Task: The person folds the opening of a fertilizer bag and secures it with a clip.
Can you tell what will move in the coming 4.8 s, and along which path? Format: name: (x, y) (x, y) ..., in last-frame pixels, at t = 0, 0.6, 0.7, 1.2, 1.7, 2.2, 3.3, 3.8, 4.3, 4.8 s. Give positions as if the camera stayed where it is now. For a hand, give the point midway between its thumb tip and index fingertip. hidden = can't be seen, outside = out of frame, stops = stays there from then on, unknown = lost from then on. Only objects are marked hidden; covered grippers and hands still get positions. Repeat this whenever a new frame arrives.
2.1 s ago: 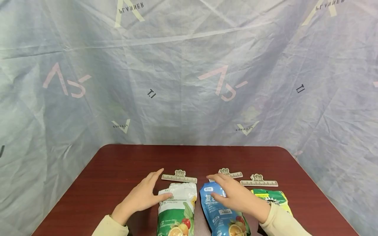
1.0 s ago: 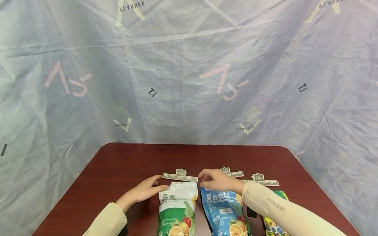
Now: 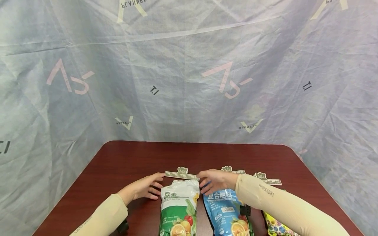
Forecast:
green and white fertilizer bag: (179, 208) (179, 208) (179, 208) (179, 208) (179, 209) (179, 208) (178, 206) (177, 204) (176, 201) (176, 198)
left hand: (163, 177) (164, 178) (164, 179) (169, 185) (167, 187) (168, 187) (165, 183) (164, 179) (164, 175) (164, 171)
right hand: (198, 177) (198, 177) (198, 178) (198, 182) (196, 183) (196, 183) (195, 178) (194, 175) (194, 170) (194, 166)

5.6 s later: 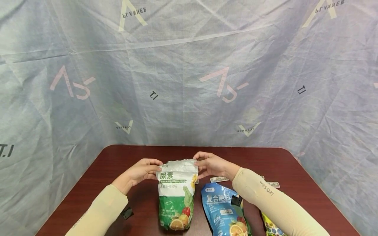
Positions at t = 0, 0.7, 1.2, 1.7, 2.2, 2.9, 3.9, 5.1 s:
green and white fertilizer bag: (177, 195) (178, 190) (178, 188) (179, 184) stops
left hand: (163, 168) (164, 165) (164, 162) stops
right hand: (194, 163) (195, 160) (196, 157) (196, 155) (196, 154) (196, 155) (196, 157) (194, 152)

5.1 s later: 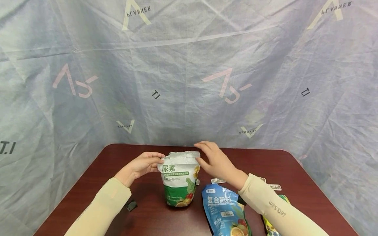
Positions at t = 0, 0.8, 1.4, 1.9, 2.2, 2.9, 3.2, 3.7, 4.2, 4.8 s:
left hand: (165, 160) (165, 160) (164, 161) (164, 161) (164, 162) (166, 158) (169, 155) (175, 167) (174, 168) (173, 169)
right hand: (195, 153) (184, 171) stops

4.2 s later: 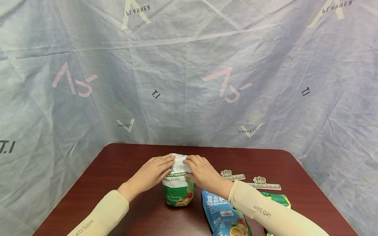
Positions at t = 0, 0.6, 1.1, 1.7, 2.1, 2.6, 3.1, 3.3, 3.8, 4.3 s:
left hand: (173, 167) (172, 169) (172, 169) (172, 169) (171, 170) (171, 170) (169, 173) (169, 174) (168, 172) (166, 173)

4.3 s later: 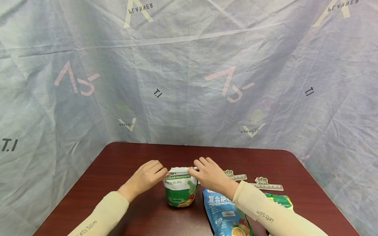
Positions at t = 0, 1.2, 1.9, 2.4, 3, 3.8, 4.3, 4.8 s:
right hand: (196, 171) (197, 173) (197, 172) (196, 170) (199, 153) (189, 166) unknown

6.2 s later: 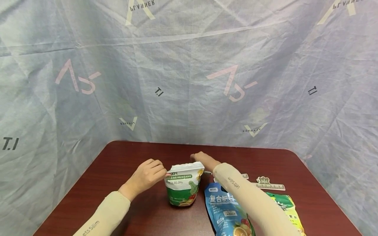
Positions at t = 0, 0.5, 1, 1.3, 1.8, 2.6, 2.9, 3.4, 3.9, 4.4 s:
long piano-key patterned clip: (206, 171) (197, 160) (200, 153) (199, 154) (196, 158) (197, 164) (196, 164) (197, 164) (198, 169) (195, 170)
right hand: (191, 167) (197, 162) (202, 154) (204, 155) (205, 161) (208, 158) (206, 154) (203, 151) (203, 155) (199, 157)

